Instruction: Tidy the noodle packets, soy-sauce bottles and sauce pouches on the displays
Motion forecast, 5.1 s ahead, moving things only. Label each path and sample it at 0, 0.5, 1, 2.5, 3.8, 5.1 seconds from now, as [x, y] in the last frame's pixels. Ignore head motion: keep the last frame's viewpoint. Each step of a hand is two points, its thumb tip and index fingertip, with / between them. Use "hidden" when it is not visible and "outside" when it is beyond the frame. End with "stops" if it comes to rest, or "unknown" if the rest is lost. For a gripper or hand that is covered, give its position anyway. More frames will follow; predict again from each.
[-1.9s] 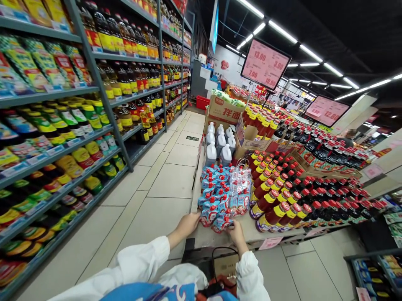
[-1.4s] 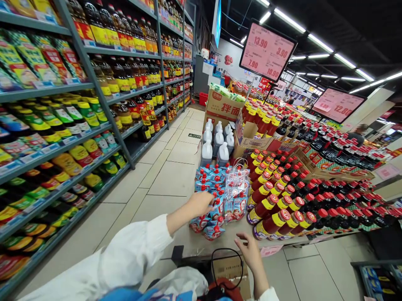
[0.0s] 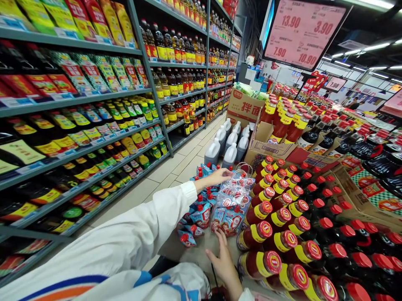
blue sauce pouch with red cap: [187, 238] [187, 238] [187, 238] [187, 238] [206, 247] [213, 236]
blue sauce pouch with red cap: [184, 227] [184, 227] [184, 227] [184, 227] [184, 227] [198, 229]
left hand: [232, 177]/[233, 176] [229, 189]/[230, 188] [224, 187]/[229, 184] [160, 222]/[167, 217] [198, 249]/[207, 242] [187, 226]/[190, 223]
right hand: [208, 253]/[214, 231] [208, 239]/[207, 223] [209, 231]/[209, 217] [205, 250]/[206, 242] [224, 241]/[220, 231] [219, 239]/[218, 229]

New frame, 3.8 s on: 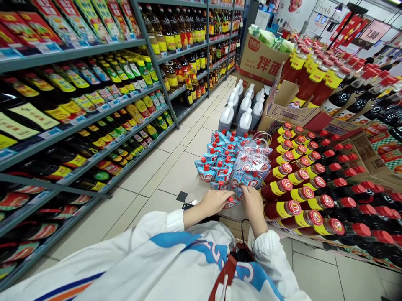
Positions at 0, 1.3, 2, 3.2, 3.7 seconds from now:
blue sauce pouch with red cap: [230, 200] [235, 192] [237, 195] [236, 195] [221, 189]
blue sauce pouch with red cap: [218, 184] [219, 186] [220, 188] [206, 182] [202, 183]
left hand: [225, 200]/[231, 195] [214, 182]/[216, 181] [210, 188]/[219, 188] [198, 177]/[201, 175] [199, 172]/[202, 170]
right hand: [247, 194]/[242, 188] [243, 193]/[240, 187] [245, 195]/[242, 194] [218, 191]/[215, 184] [216, 183]/[221, 177]

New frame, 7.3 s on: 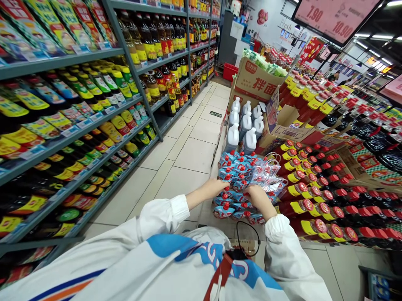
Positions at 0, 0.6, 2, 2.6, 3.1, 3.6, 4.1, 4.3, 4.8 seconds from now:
left hand: [223, 189]/[226, 190] [219, 189]/[228, 187] [220, 177]/[224, 178] [226, 184]/[228, 181] [226, 184]/[224, 183] [226, 183]/[220, 188] [209, 182]/[213, 179] [206, 180]/[210, 177] [243, 179]/[243, 179]
right hand: [247, 196]/[243, 195] [248, 197]/[244, 194] [234, 181]/[235, 181] [239, 188]/[242, 186] [247, 189]/[245, 186] [249, 195]/[248, 194] [250, 202]/[249, 195] [254, 214]/[252, 207] [240, 225]/[240, 217]

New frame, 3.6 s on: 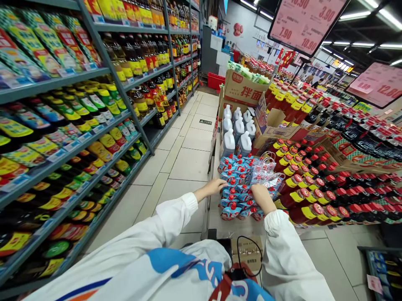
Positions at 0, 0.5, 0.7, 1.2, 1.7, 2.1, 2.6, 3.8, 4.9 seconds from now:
left hand: [230, 184]/[224, 190] [214, 186]/[216, 183] [211, 185]/[214, 182] [244, 179]/[244, 179] [245, 183]/[243, 184] [250, 171]/[249, 170] [246, 176]/[244, 174] [225, 169]/[224, 171] [223, 169]/[220, 173]
right hand: [253, 192]/[251, 192] [255, 197]/[253, 192] [261, 207]/[258, 202] [250, 219]/[249, 212] [240, 224]/[241, 218] [246, 220]/[246, 214] [247, 212]/[247, 208] [240, 161]/[239, 160] [242, 164]/[241, 166]

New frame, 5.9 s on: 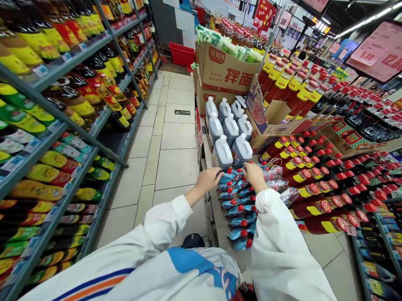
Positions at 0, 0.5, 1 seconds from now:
left hand: [223, 176]/[222, 173] [211, 173]/[218, 173] [225, 175]/[217, 170]

